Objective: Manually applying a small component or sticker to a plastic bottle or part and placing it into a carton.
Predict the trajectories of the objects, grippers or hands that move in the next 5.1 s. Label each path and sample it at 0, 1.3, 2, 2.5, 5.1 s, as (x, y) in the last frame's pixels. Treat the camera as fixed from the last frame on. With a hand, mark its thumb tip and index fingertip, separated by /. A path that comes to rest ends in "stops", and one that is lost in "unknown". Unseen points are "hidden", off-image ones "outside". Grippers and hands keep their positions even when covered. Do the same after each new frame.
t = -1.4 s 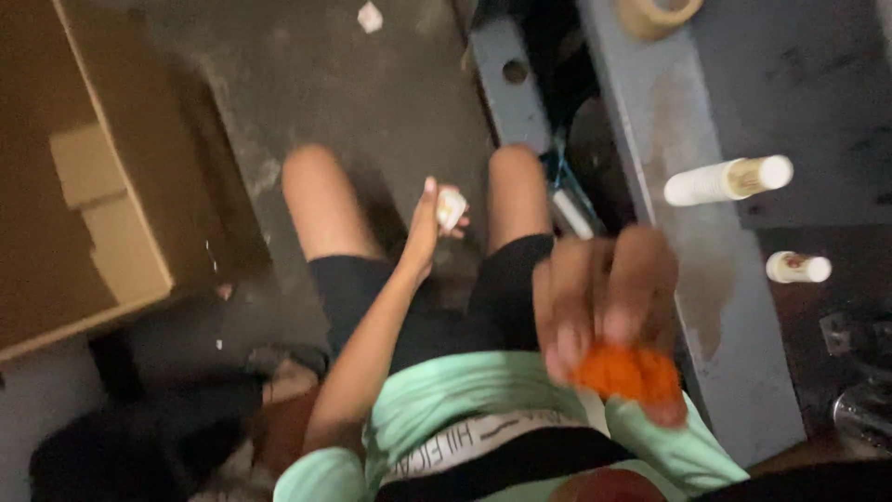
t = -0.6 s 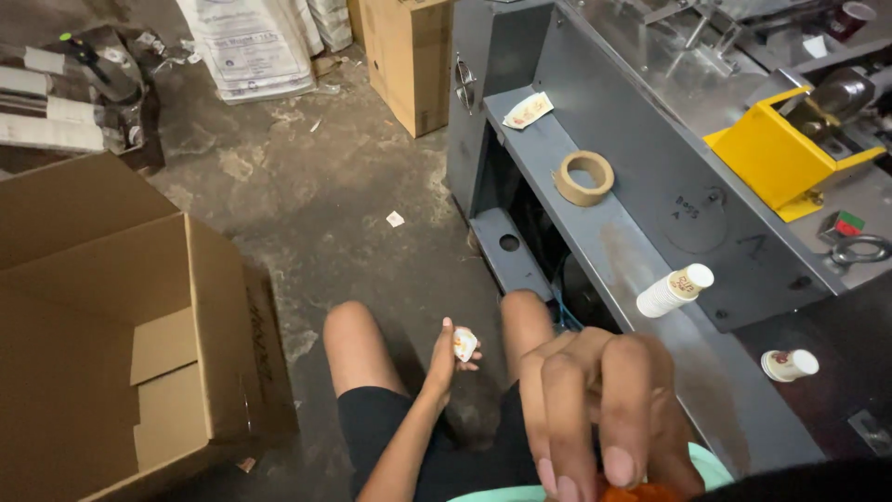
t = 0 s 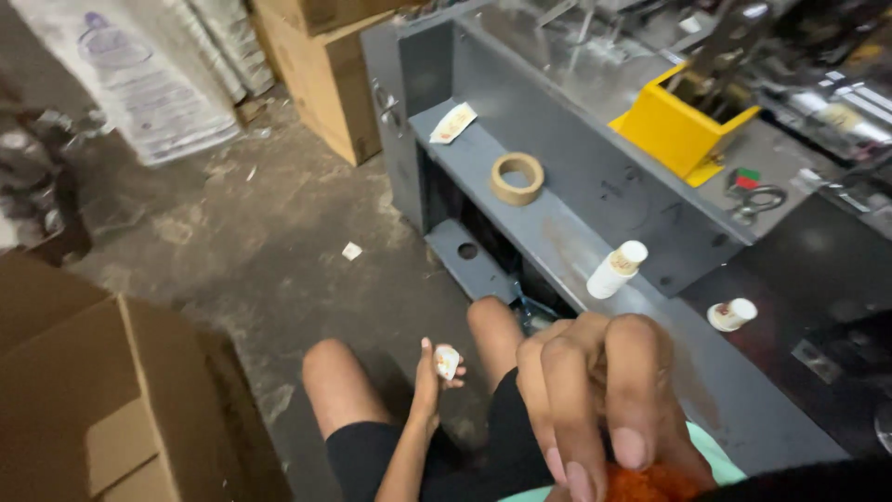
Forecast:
orange food piece: (644, 487) (462, 339) (420, 355) (407, 368) (433, 359)
small white paper wrapper: (446, 361) (458, 357) (411, 367) (412, 376) (431, 356)
left hand: (425, 343)/(454, 350) (437, 333)/(466, 337) (392, 351)/(413, 353) (390, 350)/(409, 351) (411, 339)/(439, 345)
right hand: (684, 483)/(629, 448) (472, 343)/(468, 333) (423, 359)/(428, 345) (408, 379)/(411, 356) unknown

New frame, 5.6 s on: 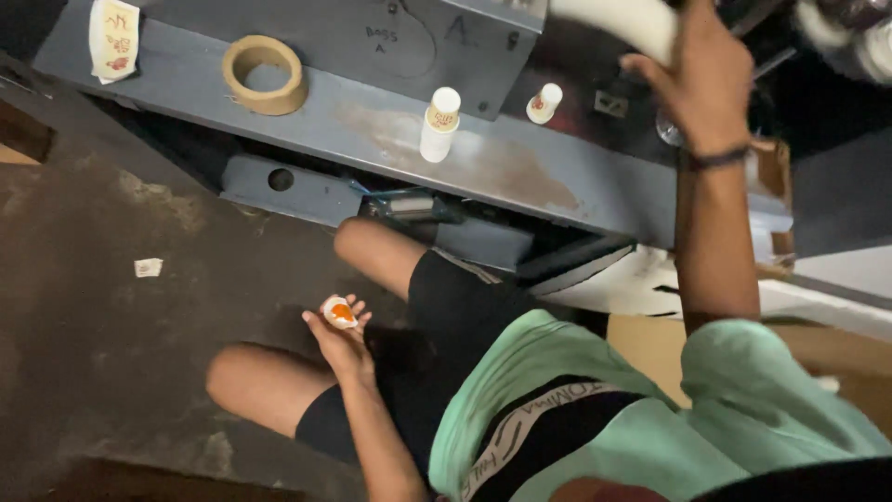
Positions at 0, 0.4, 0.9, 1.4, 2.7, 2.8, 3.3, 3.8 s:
orange food piece: (341, 311) (343, 319) (344, 319) (345, 321) (352, 329) (351, 327) (357, 331) (365, 327)
small white paper wrapper: (337, 312) (339, 321) (340, 321) (341, 321) (348, 328) (347, 327) (353, 332) (361, 328)
long stack of paper cups: (620, 17) (571, 24) stops
left hand: (306, 316)/(338, 297) (306, 326)/(337, 305) (307, 324)/(337, 304) (308, 324)/(339, 307) (312, 332)/(344, 312) (312, 334)/(344, 312) (319, 340)/(348, 315) (330, 339)/(357, 313)

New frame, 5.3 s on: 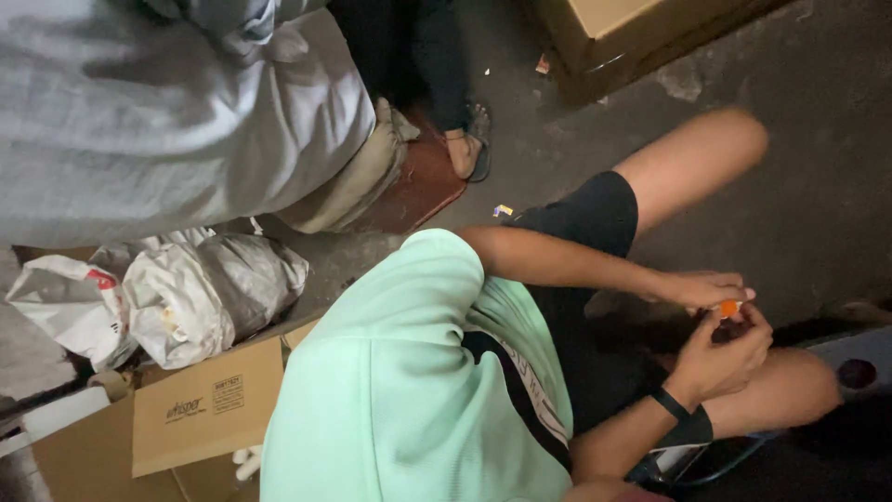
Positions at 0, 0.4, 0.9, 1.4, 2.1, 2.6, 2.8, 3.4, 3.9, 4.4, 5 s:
orange food piece: (728, 308) (713, 297) (714, 295) (713, 295) (755, 288) (763, 263) (782, 254) outside hidden hidden hidden
small white paper wrapper: hidden (717, 288) hidden hidden (734, 288) (730, 256) (735, 243) (689, 249) (695, 269) (689, 273) (687, 272)
left hand: (753, 284)/(743, 294) (729, 284)/(726, 290) (744, 276)/(737, 286) (746, 278)/(744, 298) (767, 261)/(756, 272) (744, 232)/(753, 248) (756, 211)/(754, 247) (714, 217)/(693, 256) (725, 241)/(712, 273) (719, 245)/(706, 277) (716, 242)/(704, 275)
right hand: (717, 305)/(743, 312) (696, 295)/(722, 303) (698, 295)/(727, 298) (700, 288)/(728, 294) (746, 286)/(769, 288) (753, 266)/(778, 267) (768, 259)/(795, 258) outside unknown

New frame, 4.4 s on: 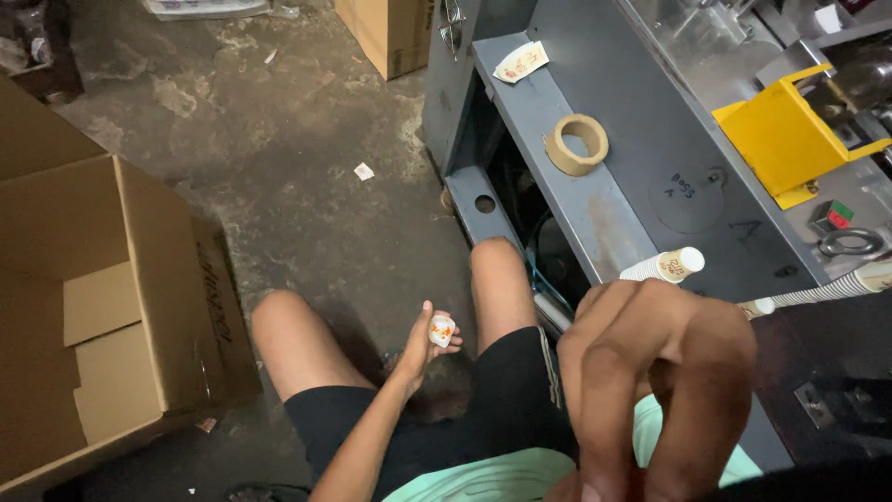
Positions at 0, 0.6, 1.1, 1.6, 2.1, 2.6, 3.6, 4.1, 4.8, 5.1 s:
orange food piece: hidden hidden hidden hidden hidden hidden (415, 283) (412, 291) (417, 302) (430, 304)
small white paper wrapper: (442, 329) (440, 331) (438, 331) (438, 333) (441, 334) (437, 331) (415, 296) (407, 299) (416, 308) (433, 310)
left hand: (425, 304)/(449, 317) (423, 306)/(448, 318) (420, 306)/(446, 317) (421, 306)/(447, 318) (422, 308)/(448, 320) (419, 305)/(446, 317) (400, 271)/(424, 270) (392, 278)/(414, 279) (399, 287)/(418, 290) (418, 277)/(448, 303)
right hand: (670, 493)/(668, 488) outside/(663, 501) outside outside outside outside (417, 285)/(420, 274) (413, 295)/(415, 284) (423, 296)/(419, 293) (433, 303)/(434, 294)

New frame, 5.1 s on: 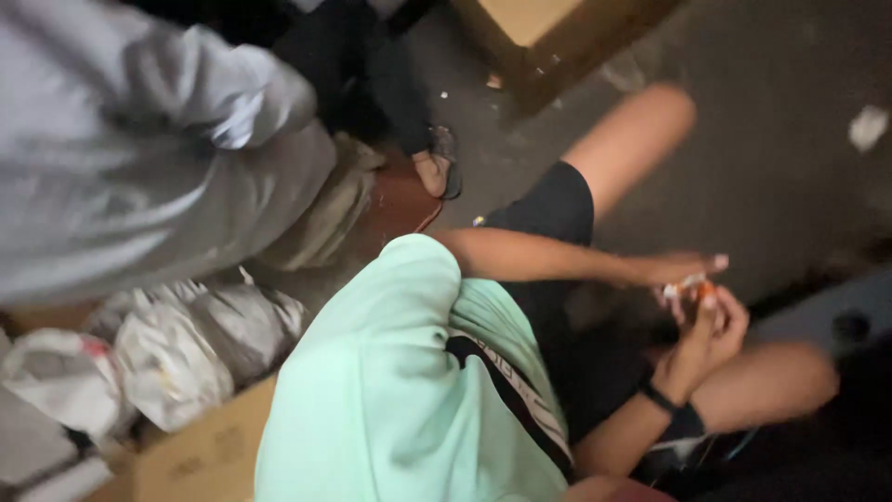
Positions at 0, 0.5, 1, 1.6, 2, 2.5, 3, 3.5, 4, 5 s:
orange food piece: (705, 290) (682, 284) (683, 289) (688, 284) (685, 283) (693, 283) (694, 282) (690, 285) (679, 281) (686, 284)
small white paper wrapper: (680, 289) (661, 276) (661, 281) (666, 278) (663, 280) (668, 276) (673, 277) (669, 279) stops
left hand: (720, 257)/(696, 301) (694, 249)/(674, 288) (694, 253)/(675, 289) (700, 250)/(686, 279) (697, 250)/(680, 276) (709, 252)/(684, 289) (716, 254)/(691, 285) (712, 255)/(686, 282) (705, 253)/(677, 284) (703, 252)/(683, 285)
right hand: (713, 294)/(719, 289) (689, 289)/(694, 283) (688, 292)/(695, 288) (694, 289)/(702, 286) (691, 287)/(700, 283) (699, 290)/(703, 286) (704, 287)/(707, 284) (700, 288)/(703, 285) (688, 283)/(693, 281) (698, 287)/(703, 283)

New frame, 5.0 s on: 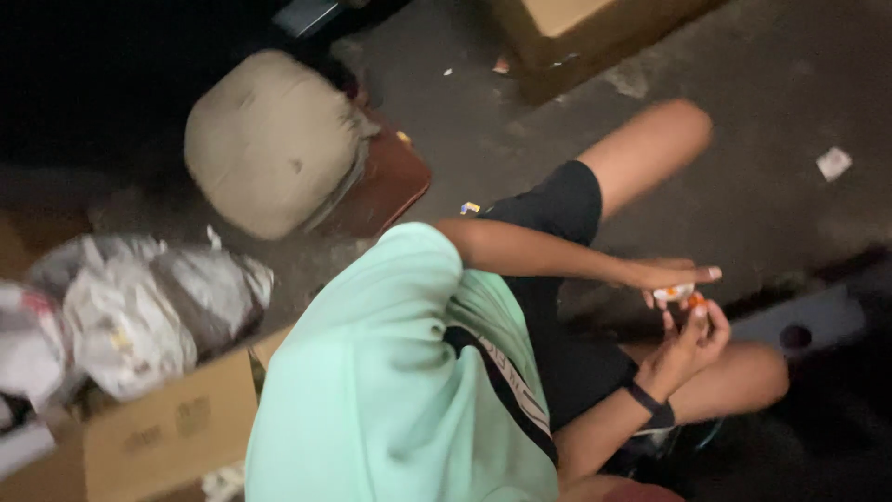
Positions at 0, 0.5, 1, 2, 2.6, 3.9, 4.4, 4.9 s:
orange food piece: (695, 301) (709, 291) (740, 287) (737, 286) (737, 288) (746, 307) (811, 381) outside
small white paper wrapper: (672, 294) (680, 278) (711, 274) (711, 278) (713, 284) (716, 289) (710, 296) (705, 302)
left hand: (717, 271)/(692, 303) (705, 254)/(694, 275) (741, 247)/(729, 269) (738, 252)/(729, 271) (741, 258)/(731, 279) (744, 263)/(735, 289) (744, 270)/(729, 296) (737, 277)/(718, 302)
right hand: (708, 306)/(713, 303) (713, 300)/(717, 293) (745, 295)/(749, 288) (743, 296)/(749, 288) (747, 299)/(753, 288) (754, 321)/(763, 309) (832, 393)/(836, 385) outside

